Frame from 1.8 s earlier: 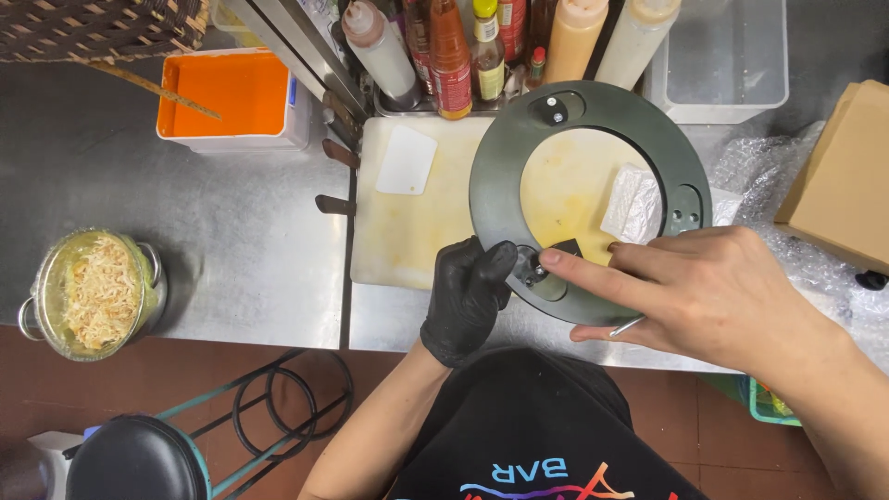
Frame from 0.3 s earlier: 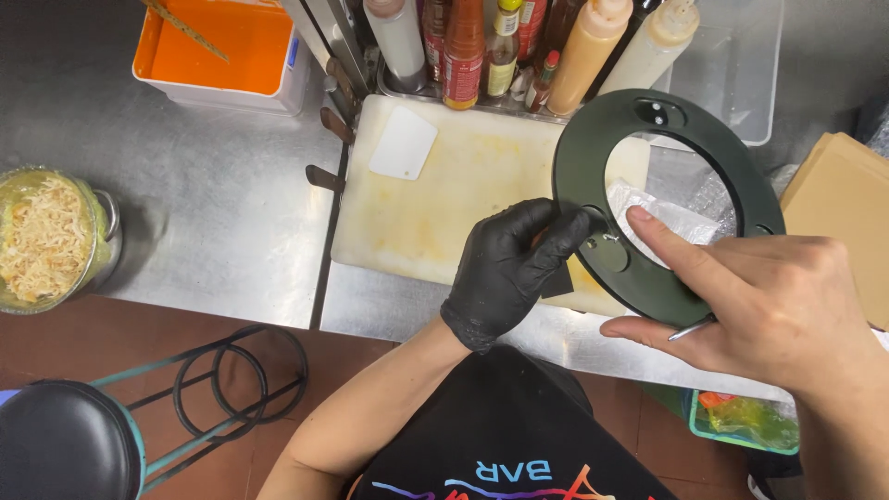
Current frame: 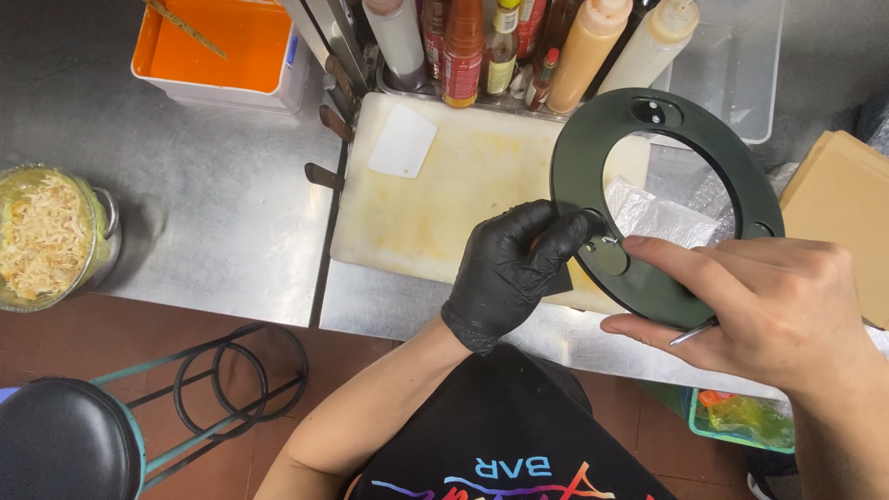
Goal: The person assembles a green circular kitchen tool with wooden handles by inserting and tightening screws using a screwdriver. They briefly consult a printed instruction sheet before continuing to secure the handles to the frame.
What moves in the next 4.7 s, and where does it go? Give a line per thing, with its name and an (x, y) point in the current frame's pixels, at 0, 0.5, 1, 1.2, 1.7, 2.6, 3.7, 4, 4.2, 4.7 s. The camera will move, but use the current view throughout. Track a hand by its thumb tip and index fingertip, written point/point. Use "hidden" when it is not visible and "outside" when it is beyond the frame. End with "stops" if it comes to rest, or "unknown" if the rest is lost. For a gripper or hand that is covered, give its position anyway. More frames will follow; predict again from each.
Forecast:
green metal ring frame: (667, 208) (669, 208) (662, 217) (669, 202) (680, 194) (643, 196) (579, 221) (515, 208) (484, 196) (482, 189)
small screwdriver: (694, 331) (691, 333) (742, 330) (730, 313) (759, 291) (720, 281) (598, 314) (517, 274) (490, 249) (486, 246)
brown wooden handle: hidden hidden (595, 249) (582, 234) (597, 230) (596, 225) hidden hidden hidden (444, 243)
small silver screw: (610, 240) (608, 241) (638, 237) (633, 223) hidden hidden hidden hidden hidden hidden
left hand: (581, 223)/(601, 224) (588, 230)/(601, 221) (576, 250)/(606, 252) (559, 224)/(591, 238) (580, 217)/(608, 227) (577, 207)/(580, 234) (503, 234)/(503, 277) (461, 223)/(465, 258) (452, 239)/(455, 237) (469, 241)/(451, 237)
right hand: (604, 316)/(644, 243) (605, 308)/(630, 238) (647, 318)/(672, 214) (638, 291)/(659, 215) (665, 266)/(670, 206) (643, 257)/(638, 199) (566, 307)/(529, 246) (501, 271)/(471, 230) (481, 256)/(453, 221) (477, 244)/(451, 219)

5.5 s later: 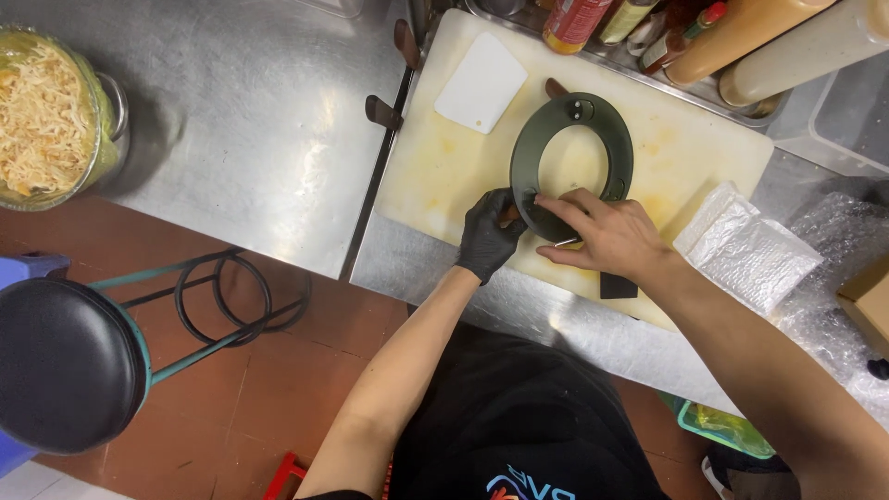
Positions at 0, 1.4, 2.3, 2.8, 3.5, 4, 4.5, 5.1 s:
small screwdriver: (569, 243) hidden (548, 204) hidden hidden (549, 206) stops
right hand: (544, 247)/(541, 199) (560, 205)/(573, 213) (551, 202)/(564, 202) (559, 203)/(570, 213) (570, 211)/(563, 206) (557, 209)/(558, 204) (550, 199)/(573, 208) (558, 203)/(575, 210)

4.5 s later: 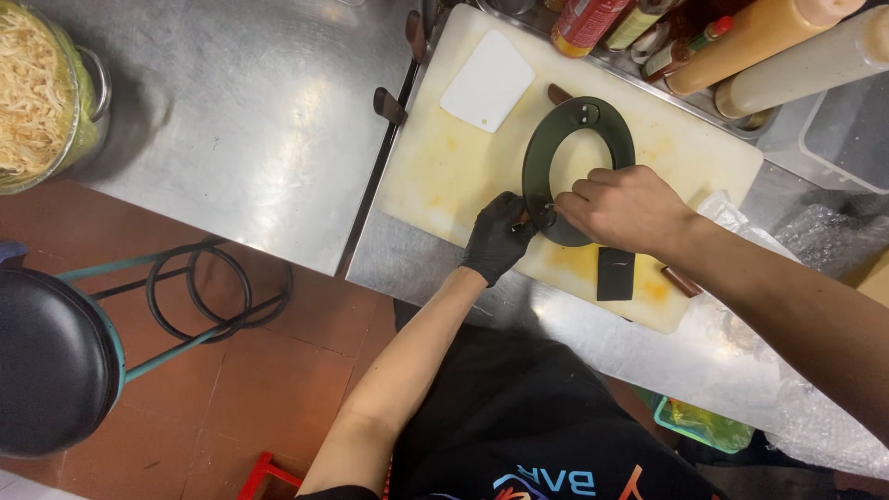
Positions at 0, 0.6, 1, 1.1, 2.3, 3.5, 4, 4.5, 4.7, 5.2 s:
green metal ring frame: (578, 171) (578, 171) (577, 170) (577, 172) (576, 173) (577, 171) (577, 170) (579, 170) (582, 170) (612, 183)
small screwdriver: (554, 206) (555, 206) hidden hidden (553, 206) hidden (556, 211) (581, 185) (629, 187) (661, 197)
brown wooden handle: (522, 219) (522, 219) (525, 219) (524, 220) (521, 222) hidden hidden (525, 226) (523, 227) (559, 218)
small silver screw: (547, 207) (547, 207) hidden hidden (546, 209) hidden hidden (549, 210) (551, 209) (589, 211)
left hand: (539, 218)/(530, 219) (538, 218)/(529, 217) (531, 215)/(528, 217) (530, 216)/(526, 217) (530, 216)/(526, 223) (534, 222)/(530, 217) (532, 219)/(528, 211) (541, 223)/(529, 209) (543, 224)/(532, 207) (589, 231)/(578, 209)
right hand: (564, 198)/(587, 208) (570, 203)/(587, 210) (572, 213)/(572, 215) (560, 211)/(567, 222) (564, 206)/(582, 209) (575, 211)/(578, 215) (552, 200)/(558, 220) (588, 190)/(589, 196) (632, 195)/(620, 212) (609, 261)/(635, 226)

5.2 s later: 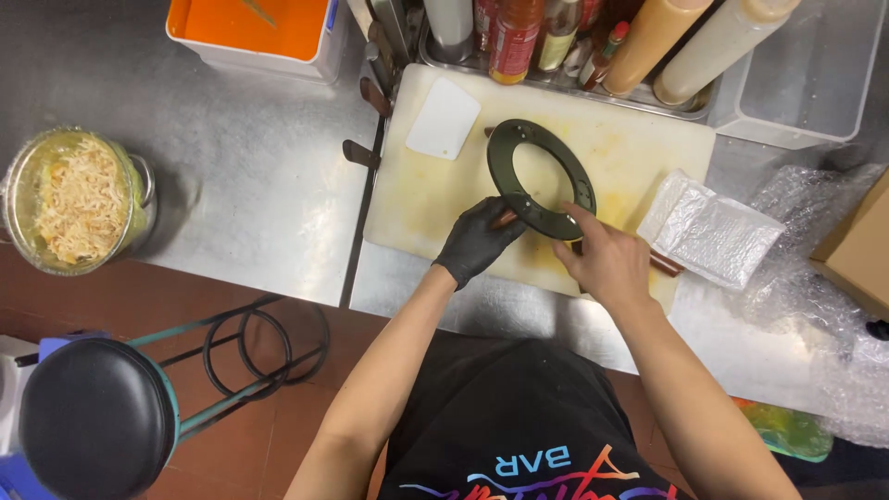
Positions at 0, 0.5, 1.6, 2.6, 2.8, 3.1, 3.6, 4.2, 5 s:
green metal ring frame: (542, 179) (560, 161) (531, 175) (536, 168) (540, 165) (540, 163) (539, 159) (536, 161) (545, 161)
small screwdriver: (586, 183) (612, 185) (609, 218) (608, 209) (606, 211) (590, 205) (568, 192) (577, 209) (588, 229)
brown wooden handle: (506, 218) (529, 177) hidden hidden hidden hidden hidden hidden hidden
small silver screw: (529, 207) hidden (506, 213) (513, 205) (517, 202) (518, 203) (516, 200) (515, 201) (522, 201)
left hand: (532, 224)/(522, 208) (549, 191)/(543, 167) (505, 226)/(486, 224) (509, 212)/(508, 223) (505, 191)/(507, 224) (505, 194)/(507, 227) (504, 196)/(512, 219) (502, 199)/(507, 222) (509, 196)/(513, 224)
right hand: (556, 248)/(571, 212) (591, 187)/(595, 174) (604, 225)/(608, 221) (613, 226)/(617, 221) (608, 227)/(611, 219) (571, 216)/(569, 207) (550, 193)/(548, 185) (552, 185)/(558, 185) (579, 234)/(588, 234)

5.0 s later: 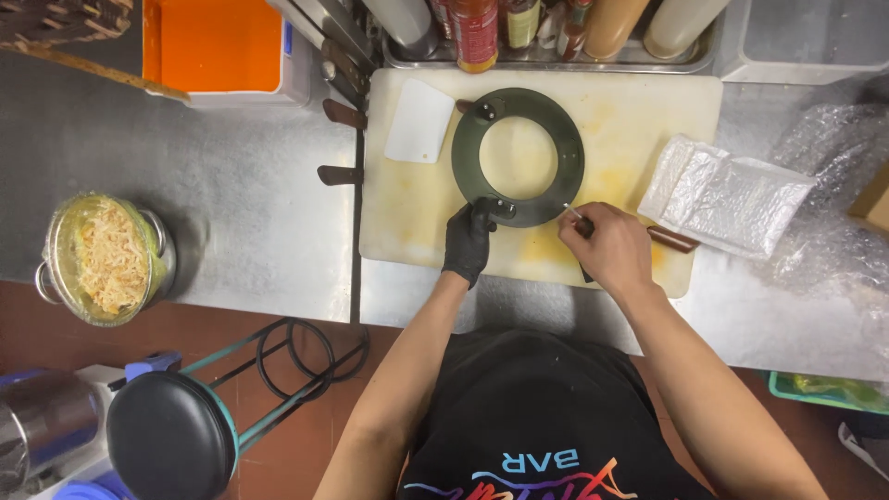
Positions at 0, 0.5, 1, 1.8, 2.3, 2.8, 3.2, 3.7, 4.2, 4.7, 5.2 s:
small screwdriver: (578, 219) (520, 216) (517, 216) (542, 212) (528, 215) (510, 220) (498, 237) (537, 200) (502, 216) hidden hidden
right hand: (568, 227)/(580, 224) (514, 221)/(516, 213) (501, 217)/(504, 216) (517, 214)/(521, 211) (506, 224)/(511, 216) (497, 220)/(498, 216) (499, 240)/(514, 243) (525, 207)/(519, 202) (512, 223)/(520, 227) (521, 214)/(519, 210) (503, 213)/(508, 218)

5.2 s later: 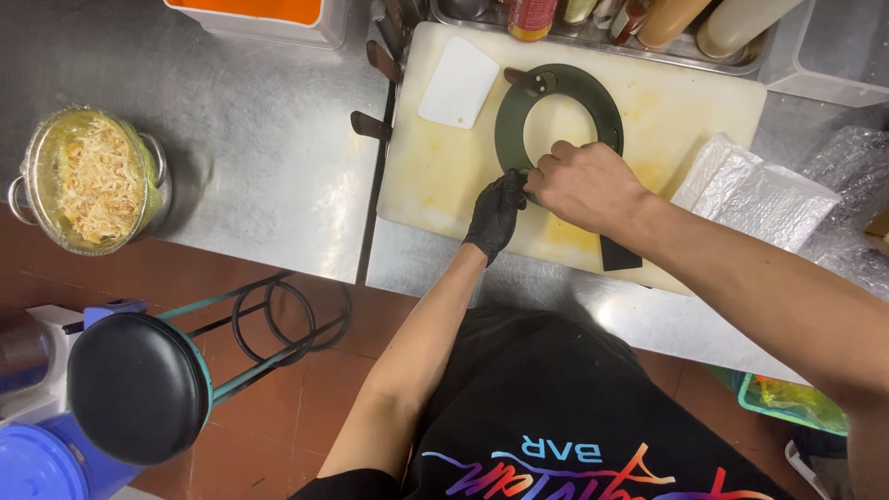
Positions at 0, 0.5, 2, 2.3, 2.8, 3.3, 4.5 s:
left hand: (512, 174)/(525, 201) (514, 174)/(530, 195) (514, 177)/(530, 198) (518, 179)/(531, 194) (537, 198)/(534, 186) (554, 198)/(543, 171) (543, 207)/(536, 189)
right hand: (549, 182)/(553, 187) (555, 183)/(555, 179) (563, 190)/(559, 192) (557, 196)/(558, 203) (549, 191)/(554, 198) (537, 196)/(555, 202) (548, 192)/(558, 193)

